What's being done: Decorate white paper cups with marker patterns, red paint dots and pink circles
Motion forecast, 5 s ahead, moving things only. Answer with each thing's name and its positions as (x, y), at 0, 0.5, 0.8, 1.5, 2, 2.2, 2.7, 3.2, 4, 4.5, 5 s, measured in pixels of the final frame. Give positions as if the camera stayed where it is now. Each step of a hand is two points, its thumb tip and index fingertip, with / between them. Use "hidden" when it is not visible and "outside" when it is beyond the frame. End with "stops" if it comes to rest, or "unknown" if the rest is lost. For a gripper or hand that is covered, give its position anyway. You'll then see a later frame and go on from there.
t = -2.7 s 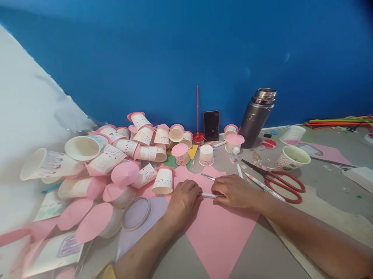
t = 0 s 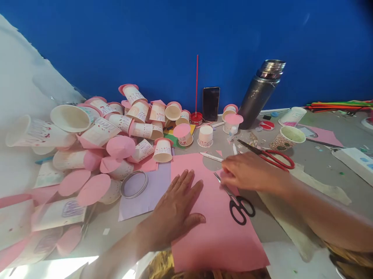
pink paper sheet: (213, 213) (210, 211) (207, 210) (212, 211) (214, 204) stops
white marker with purple end: (212, 157) (219, 157) (219, 157) (216, 156) (213, 167) (211, 165) (207, 175) (216, 163) (224, 146) hidden hidden
gray metal ring: (134, 184) (134, 184) (134, 184) (134, 184) (134, 184) (134, 184) (134, 184) (137, 184) (199, 164) stops
small black-handled scissors: (234, 200) (233, 180) (234, 174) (236, 181) stops
left hand: (203, 220)/(203, 184) (205, 225)/(207, 187) (205, 226)/(209, 187) (214, 256)/(230, 218) (222, 244)/(236, 225) (222, 229)/(227, 216) (207, 216)/(208, 207) (136, 198)/(143, 197) (193, 174)/(197, 178) (192, 171)/(197, 172) unknown
right hand: (223, 178)/(230, 176) (240, 185)/(238, 183) (242, 179)/(240, 176) (223, 161)/(228, 162) (221, 172)/(219, 170) (220, 171)/(210, 169) (220, 179)/(208, 182) (220, 167)/(216, 170) (224, 154)/(220, 155) unknown

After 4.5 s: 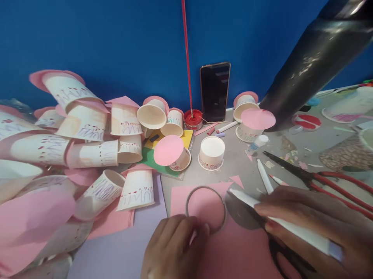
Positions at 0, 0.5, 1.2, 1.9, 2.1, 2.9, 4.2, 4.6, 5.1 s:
white marker with purple end: hidden hidden (282, 198) (208, 186) (179, 183) (170, 188) (252, 224) (261, 265) outside

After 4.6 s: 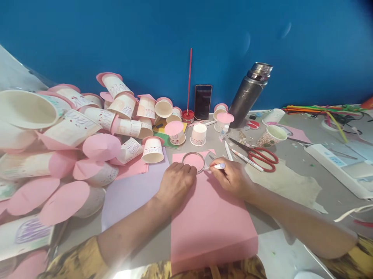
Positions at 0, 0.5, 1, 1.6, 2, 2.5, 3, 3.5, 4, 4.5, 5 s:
pink paper sheet: (210, 209) (210, 209) (210, 209) (210, 209) (210, 209) (210, 209) (210, 209) (210, 209) (210, 209) (180, 204) (162, 203)
white marker with purple end: (217, 167) (202, 178) (201, 139) (169, 166) (166, 161) (213, 144) (225, 153) (229, 154) (218, 147) stops
gray metal ring: (194, 163) (193, 163) (193, 163) (193, 163) (193, 163) (193, 163) (140, 189) (138, 190) (138, 190) hidden hidden
left hand: (181, 173)/(187, 180) (179, 174)/(187, 174) (195, 186)/(191, 184) (210, 201)/(193, 193) (215, 206)/(195, 188) (188, 187)/(192, 176) (131, 213)/(140, 211) (175, 201)/(168, 205) (180, 180)/(165, 172) (147, 188)/(152, 187) (124, 193)/(123, 184)
right hand: (212, 167)/(211, 171) (198, 179)/(197, 181) (197, 138)/(202, 144) (173, 169)/(177, 171) (166, 162)/(171, 163) (209, 141)/(213, 147) (224, 161)/(217, 154) (237, 165)/(233, 161) (242, 156)/(235, 150) (220, 159)/(216, 150) (232, 181)/(238, 185)

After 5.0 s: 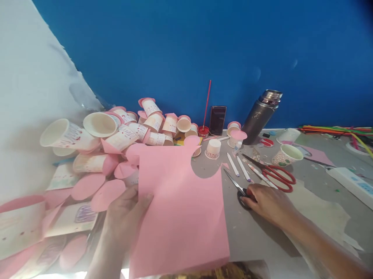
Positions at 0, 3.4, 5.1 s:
pink paper sheet: (180, 208) hidden (207, 181)

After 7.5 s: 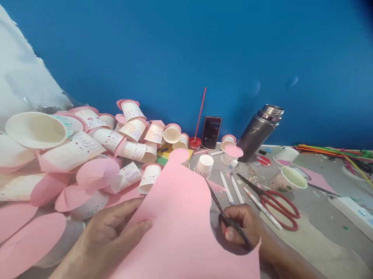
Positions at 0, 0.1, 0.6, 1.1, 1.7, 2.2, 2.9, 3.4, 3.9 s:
pink paper sheet: (178, 232) (178, 233) (172, 239) (171, 244) outside (161, 239) (175, 221) (144, 206) (143, 212)
small black-handled scissors: (224, 215) (224, 216) (224, 218) (224, 218) (239, 192) (236, 174) (243, 183) (220, 215) (201, 235)
left hand: (152, 222)/(159, 204) (151, 220)/(157, 204) (146, 223)/(151, 211) (149, 222)/(155, 213) (165, 241)/(170, 231) (205, 212)/(206, 212) (225, 236)/(229, 241) (161, 199)/(178, 191) (166, 201)/(194, 198)
right hand: (223, 234)/(228, 237) (224, 234)/(229, 236) (224, 239)/(234, 240) (224, 235)/(237, 240) (232, 212)/(222, 200) (221, 187)/(224, 184) (228, 193)/(229, 192) (219, 224)/(212, 236) (200, 260)/(202, 271)

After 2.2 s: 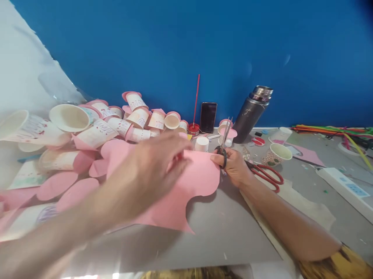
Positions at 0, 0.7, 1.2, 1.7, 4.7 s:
pink paper sheet: (163, 186) (173, 178) (151, 170) (151, 177) (151, 176)
small black-handled scissors: (222, 147) (226, 152) (207, 175) (193, 189) (196, 195)
left hand: (189, 162)/(191, 165) (207, 183)/(213, 191) (162, 164)/(176, 162) (167, 169)/(190, 169) (184, 169)/(186, 177)
right hand: (209, 157)/(213, 156) (213, 159)/(216, 161) (204, 177)/(202, 191) (189, 198)/(194, 212) (190, 199)/(196, 216)

